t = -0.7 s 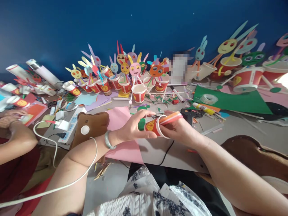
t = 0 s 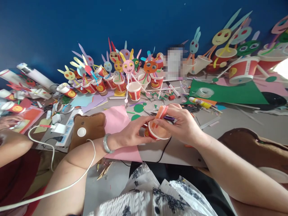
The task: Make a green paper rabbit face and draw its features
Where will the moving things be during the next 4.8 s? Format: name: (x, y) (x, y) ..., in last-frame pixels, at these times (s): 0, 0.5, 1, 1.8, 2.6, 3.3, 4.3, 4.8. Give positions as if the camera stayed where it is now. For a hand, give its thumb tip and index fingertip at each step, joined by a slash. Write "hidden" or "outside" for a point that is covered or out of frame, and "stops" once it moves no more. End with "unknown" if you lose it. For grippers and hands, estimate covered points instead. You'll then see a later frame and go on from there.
red paper cup with orange and pink straws: (157, 130) (157, 131) (157, 131) (157, 130) (157, 132) (158, 129) (153, 127) (155, 121)
left hand: (156, 143)/(157, 118) (156, 144)/(154, 118) (157, 144)/(154, 119) (157, 143)/(153, 118) (157, 145)/(157, 119) (149, 126)/(149, 122) (143, 120)/(142, 122) (148, 122)/(144, 122)
right hand: (154, 118)/(158, 121) (158, 119)/(162, 124) (157, 123)/(160, 126) (158, 123)/(165, 127) (156, 127)/(161, 130) (155, 122)/(165, 127) (159, 117)/(157, 116) (159, 116)/(160, 119)

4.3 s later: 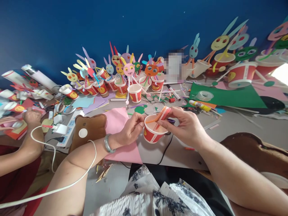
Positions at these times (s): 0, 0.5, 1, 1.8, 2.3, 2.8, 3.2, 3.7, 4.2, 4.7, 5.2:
red paper cup with orange and pink straws: (154, 129) (155, 123) (155, 123) (153, 126) (151, 129) (151, 134) (148, 135) (148, 128) (147, 126) stops
left hand: (144, 122)/(143, 123) (149, 124)/(145, 124) (152, 125)/(145, 123) (151, 124)/(146, 117) (150, 132)/(149, 129) (149, 128)/(148, 124) (151, 126)/(148, 127) (144, 115)/(142, 120) (145, 120)/(142, 127) (145, 124)/(144, 125) (147, 127)/(146, 128)
right hand: (160, 120)/(158, 118) (159, 118)/(161, 121) (157, 119)/(154, 119) (154, 119)/(155, 125) (149, 127)/(152, 127) (151, 126)/(150, 129) (149, 128)/(155, 130) (146, 135)/(148, 115) (147, 135)/(146, 117) (147, 134)/(144, 116) (148, 133)/(149, 118)

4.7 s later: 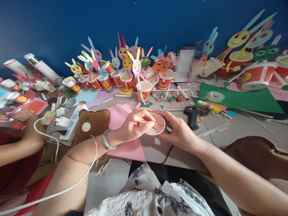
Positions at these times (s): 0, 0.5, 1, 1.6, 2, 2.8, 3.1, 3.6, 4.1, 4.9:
red paper cup with orange and pink straws: (154, 124) (155, 124) (156, 126) (153, 121) (154, 121) (154, 122) (152, 120) (151, 118) (151, 118) (149, 123)
left hand: (152, 122)/(152, 123) (155, 125)/(153, 126) (155, 127)/(155, 130) (154, 123)/(155, 125) (156, 123)/(154, 125) (156, 126)/(155, 129) (154, 123)/(155, 125) (155, 119)/(155, 120) (156, 118)/(155, 119) (148, 111)/(149, 111)
right hand: (153, 133)/(151, 114) (154, 132)/(156, 116) (153, 133)/(155, 118) (159, 122)/(162, 125) (161, 122)/(160, 122) (161, 121)/(160, 121) (159, 120)/(160, 121) (157, 118)/(161, 122) (158, 119)/(161, 117) (157, 120)/(159, 121)

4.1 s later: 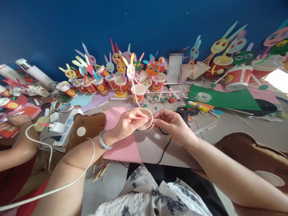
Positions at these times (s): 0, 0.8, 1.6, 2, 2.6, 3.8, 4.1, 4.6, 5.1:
red paper cup with orange and pink straws: (144, 119) (142, 124) (141, 131) (140, 132) (141, 133) (144, 128) (143, 127) (147, 123) (153, 119)
left hand: (149, 119)/(148, 120) (141, 113)/(142, 113) (143, 115)/(139, 116) (144, 116)/(140, 118) (144, 114)/(140, 117) (149, 121)/(147, 116) (151, 129)/(148, 117) (145, 126)/(144, 103) (143, 112)/(139, 113)
right hand: (150, 120)/(154, 118) (150, 121)/(153, 123) (151, 128)/(153, 130) (151, 129)/(151, 132) (153, 126)/(151, 127) (155, 121)/(152, 122) (154, 122)/(151, 122) (158, 117)/(156, 115) (165, 112)/(161, 110)

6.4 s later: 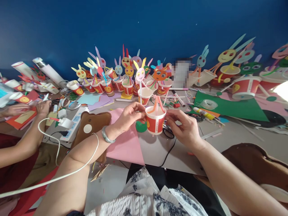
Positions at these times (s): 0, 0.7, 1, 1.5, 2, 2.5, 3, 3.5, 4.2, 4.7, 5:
red paper cup with orange and pink straws: (155, 120) (157, 121) (155, 122) (150, 127) (145, 129) (145, 131) (146, 134) (148, 136) (147, 134) stops
left hand: (148, 114)/(144, 111) (148, 111)/(147, 111) (149, 115)/(146, 107) (151, 114)/(149, 117) (148, 115)/(149, 112) (149, 117)/(148, 114) (150, 114)/(148, 114) (150, 114)/(142, 113) (149, 116)/(146, 115) stops
right hand: (166, 117)/(164, 115) (168, 116)/(165, 114) (166, 116)/(165, 116) (161, 121)/(160, 120) (157, 126)/(157, 126) (156, 128)/(158, 129) (158, 128)/(157, 121) (161, 129)/(155, 128) (159, 127)/(152, 127) (158, 124)/(156, 125) (155, 123)/(157, 124)

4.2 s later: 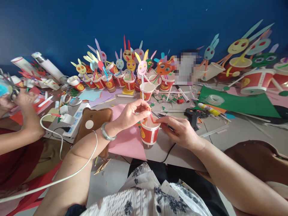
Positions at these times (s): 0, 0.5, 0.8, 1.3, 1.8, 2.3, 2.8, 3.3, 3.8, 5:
red paper cup with orange and pink straws: (149, 130) (150, 129) (151, 130) (154, 129) (155, 132) (153, 136) (152, 131) (153, 130) (161, 117) (158, 125)
left hand: (152, 112)/(149, 111) (150, 111)/(147, 111) (150, 112)/(148, 112) (151, 112)/(147, 112) (156, 114)/(149, 114) (158, 118)/(151, 117) (154, 110)/(148, 110) (155, 111)/(151, 110) (153, 106)/(148, 110) (151, 108)/(144, 111)
right hand: (162, 123)/(155, 123) (161, 120)/(159, 121) (158, 119)/(160, 120) (162, 113)/(167, 116) (161, 115)/(163, 116) (159, 118)/(161, 116) (159, 118)/(161, 116) (161, 120)/(159, 119) (173, 110)/(174, 110) (169, 115)/(168, 115)

